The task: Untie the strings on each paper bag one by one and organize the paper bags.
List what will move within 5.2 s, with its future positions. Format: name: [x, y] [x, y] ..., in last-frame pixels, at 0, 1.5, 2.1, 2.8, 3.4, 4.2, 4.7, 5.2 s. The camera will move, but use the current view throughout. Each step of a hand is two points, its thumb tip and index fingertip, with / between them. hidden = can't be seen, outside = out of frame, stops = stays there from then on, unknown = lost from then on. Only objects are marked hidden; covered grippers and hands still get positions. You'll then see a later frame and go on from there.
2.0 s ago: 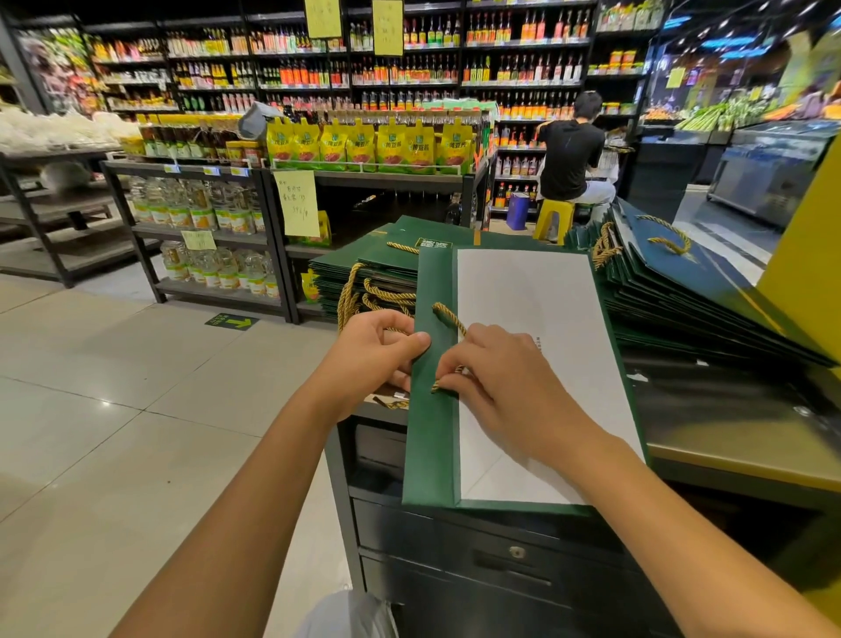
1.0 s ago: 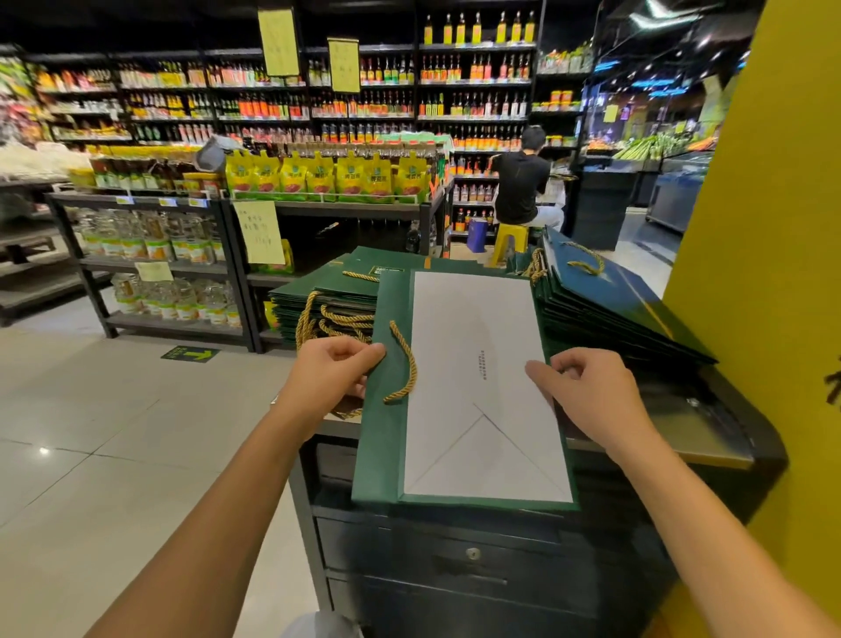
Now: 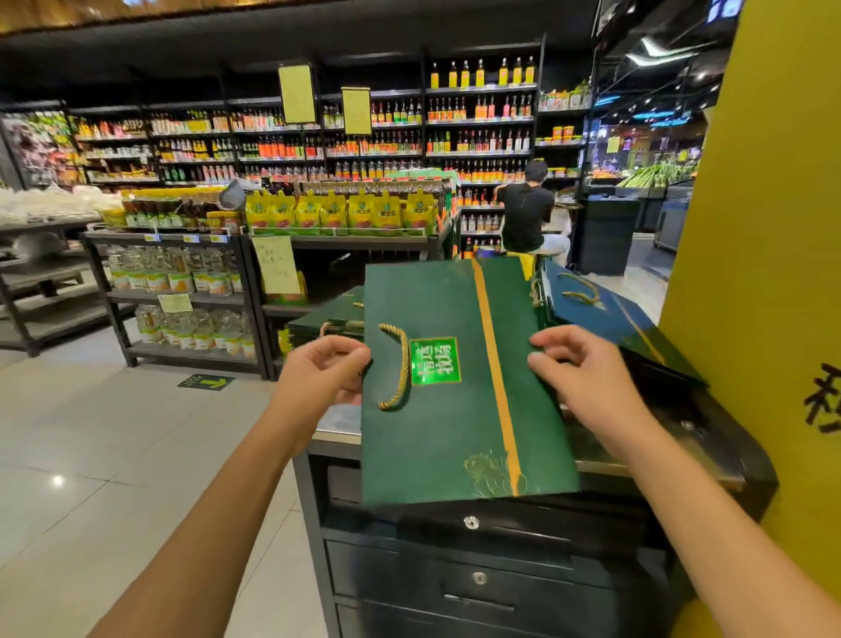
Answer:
green paper bag with gold rope handles: [460, 371] [461, 403] [461, 404] [464, 404] [488, 299] [596, 288] [598, 308] [588, 331]
left hand: [366, 355]/[367, 358] [383, 388]/[386, 389] [385, 386]/[393, 388] [382, 383]/[380, 368] [412, 289]/[414, 254] [546, 269]/[544, 259] [591, 274]/[591, 260] [579, 310]/[578, 295]
right hand: [530, 357]/[530, 343] [402, 438]/[396, 405] [428, 401]/[427, 402] [520, 411]/[527, 385] [539, 312]/[553, 271] [649, 305]/[644, 307] [609, 299]/[617, 297] [598, 320]/[611, 312]

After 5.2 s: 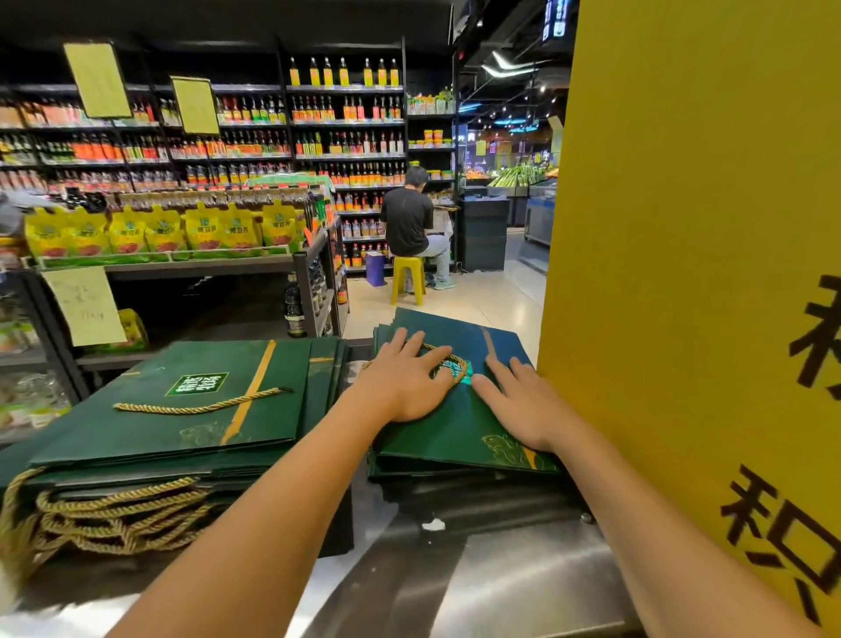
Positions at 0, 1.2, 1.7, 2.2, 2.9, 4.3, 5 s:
green paper bag with gold rope handles: [463, 392] [477, 361] stops
green paper bag with gold rope handles: [195, 395] [198, 396] [198, 400] [242, 500] [265, 510] [302, 594] [302, 595]
left hand: [449, 365]/[448, 340] [50, 430]/[54, 450] [20, 484]/[33, 428] outside/[56, 580] [126, 571]/[126, 562] [100, 595]/[140, 541] [124, 574]/[126, 526]
right hand: [473, 375]/[488, 353] [251, 400]/[295, 407] [243, 421]/[284, 364] [320, 580]/[333, 496] [364, 595]/[358, 587] [187, 538]/[161, 531] [186, 535]/[170, 531]

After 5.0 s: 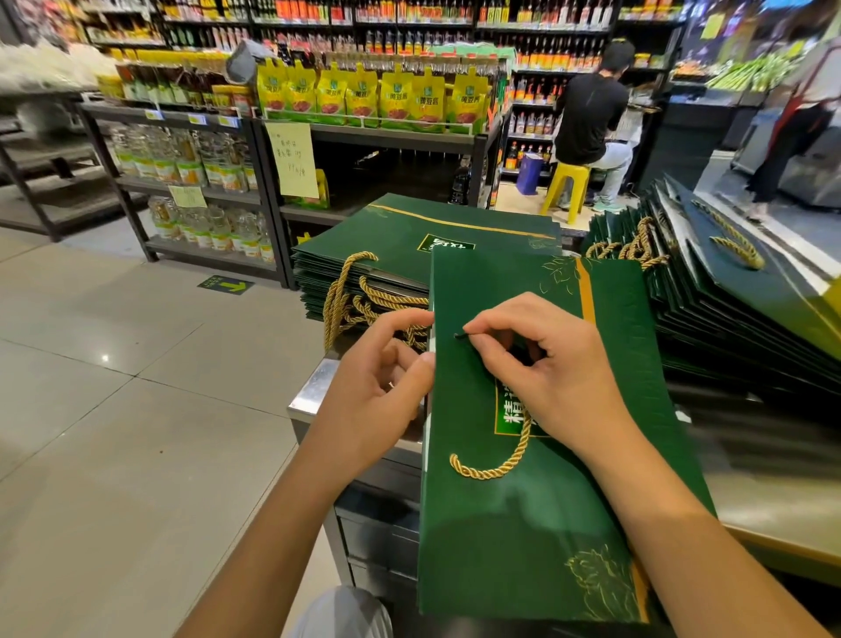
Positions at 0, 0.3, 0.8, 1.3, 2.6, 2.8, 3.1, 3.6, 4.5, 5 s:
green paper bag with gold rope handles: [552, 421] [556, 418] [569, 412] [571, 410] [543, 417] [532, 412] [526, 406] [679, 17] [543, 398] [534, 410]
left hand: [435, 351]/[439, 316] [444, 347]/[448, 304] [475, 338]/[477, 294] [470, 328]/[477, 314] [433, 375]/[440, 347] [426, 372]/[433, 357] [419, 350]/[396, 385] [345, 55]/[365, 115] [433, 343]/[436, 349] [428, 349]/[432, 352]
right hand: [479, 339]/[470, 331] [482, 332]/[466, 321] [505, 332]/[471, 297] [505, 333]/[481, 306] [564, 402]/[570, 358] [622, 424]/[661, 405] [622, 406]/[652, 433] outside [638, 371]/[638, 351] [413, 326]/[438, 341]

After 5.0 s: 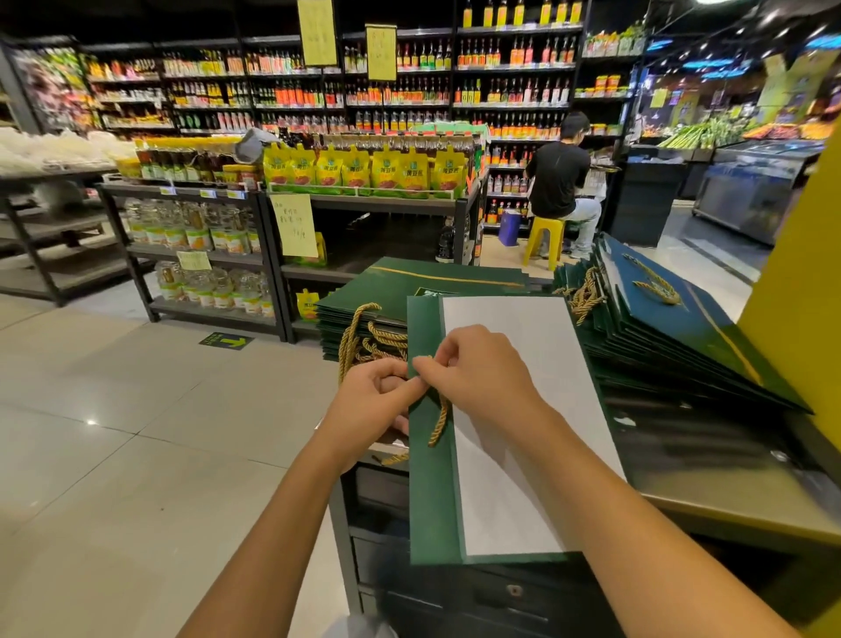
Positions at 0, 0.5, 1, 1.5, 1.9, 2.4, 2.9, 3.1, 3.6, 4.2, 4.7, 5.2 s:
green paper bag with gold rope handles: [510, 418] [507, 414] [508, 415] [510, 414] [516, 416] [514, 412] [516, 277] [542, 178] [509, 376] [506, 420] [499, 425] [494, 416]
left hand: [425, 376]/[429, 378] [421, 378]/[427, 382] [423, 377]/[430, 385] [427, 380]/[431, 390] [427, 380]/[430, 394] [427, 373]/[428, 388] [397, 259]/[404, 280] [382, 197]/[400, 217] [409, 341]/[403, 344] [425, 375]/[422, 395] [416, 378]/[420, 392] [410, 372]/[415, 386]
right hand: [413, 357]/[433, 369] [463, 329]/[461, 340] [497, 360]/[506, 358] [436, 424]/[432, 425] [466, 413]/[466, 410] [590, 397]/[607, 397] [639, 271]/[636, 275] [710, 209]/[690, 224] [578, 372]/[584, 354] [421, 366]/[437, 349] [445, 370]/[446, 374] [443, 410]/[441, 388]

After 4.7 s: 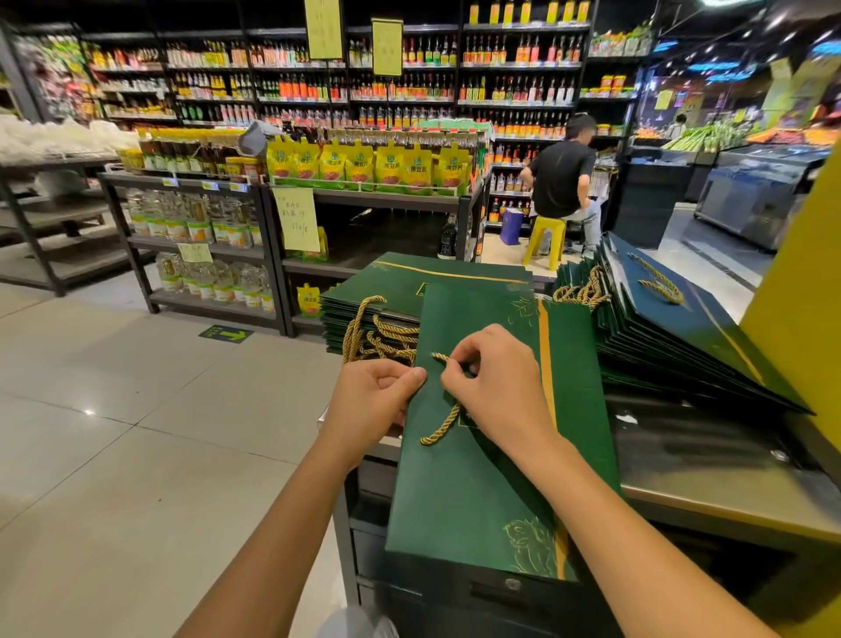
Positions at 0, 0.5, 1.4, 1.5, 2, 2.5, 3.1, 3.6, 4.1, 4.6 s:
green paper bag with gold rope handles: [502, 418] [497, 410] [497, 389] [497, 389] [497, 390] [527, 301] [676, 284] [673, 311] [652, 337] [665, 308]
left hand: [420, 371]/[423, 385] [414, 365]/[418, 379] [405, 358]/[412, 371] [405, 358]/[413, 373] [413, 374]/[398, 334] [432, 264]/[450, 243] [618, 245]/[610, 246] [673, 234]/[661, 220] [658, 311]/[652, 283] [623, 256]/[610, 264]
right hand: [449, 363]/[450, 367] [447, 403]/[445, 380] [513, 385]/[512, 384] [522, 394]/[520, 382] [551, 404]/[571, 381] [616, 303]/[627, 277] [770, 292]/[767, 293] [721, 282]/[724, 279] [673, 318]/[683, 303] [694, 283]/[678, 291]

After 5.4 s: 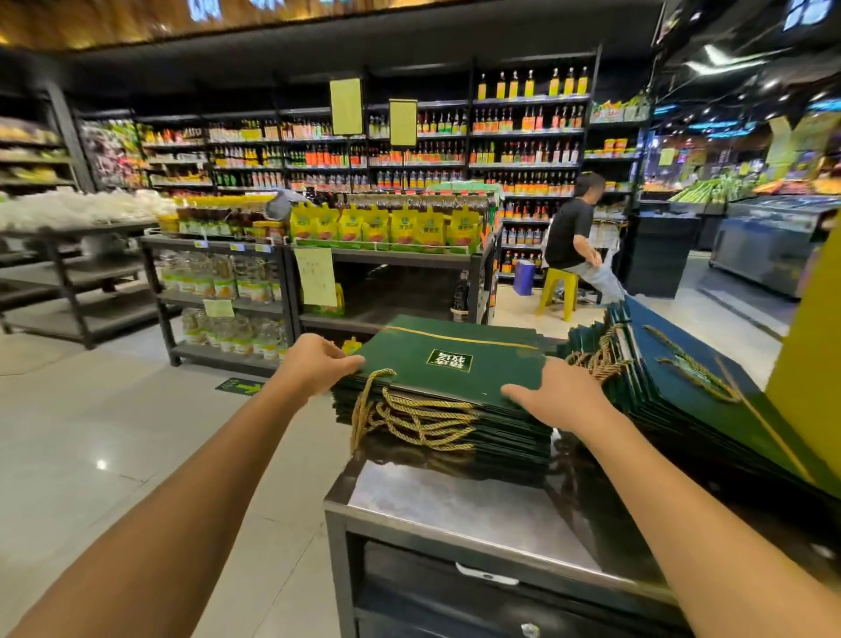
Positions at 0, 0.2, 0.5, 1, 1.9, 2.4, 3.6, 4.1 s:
green paper bag with gold rope handles: [447, 360] [449, 360] [447, 356] [449, 364] [465, 403] [467, 399] [475, 404] [463, 395]
left hand: [364, 358]/[348, 363] [365, 365]/[347, 367] [357, 366]/[349, 367] [338, 380]/[335, 379] [415, 450]/[437, 460] [428, 431]/[449, 445] [433, 455]/[433, 500] [523, 482]/[514, 441]
right hand: [502, 382]/[547, 399] [501, 387]/[540, 410] [505, 384]/[536, 399] [549, 404]/[555, 391] [613, 463]/[624, 471] [473, 613]/[465, 586] [590, 455]/[578, 441] [557, 464]/[556, 455]

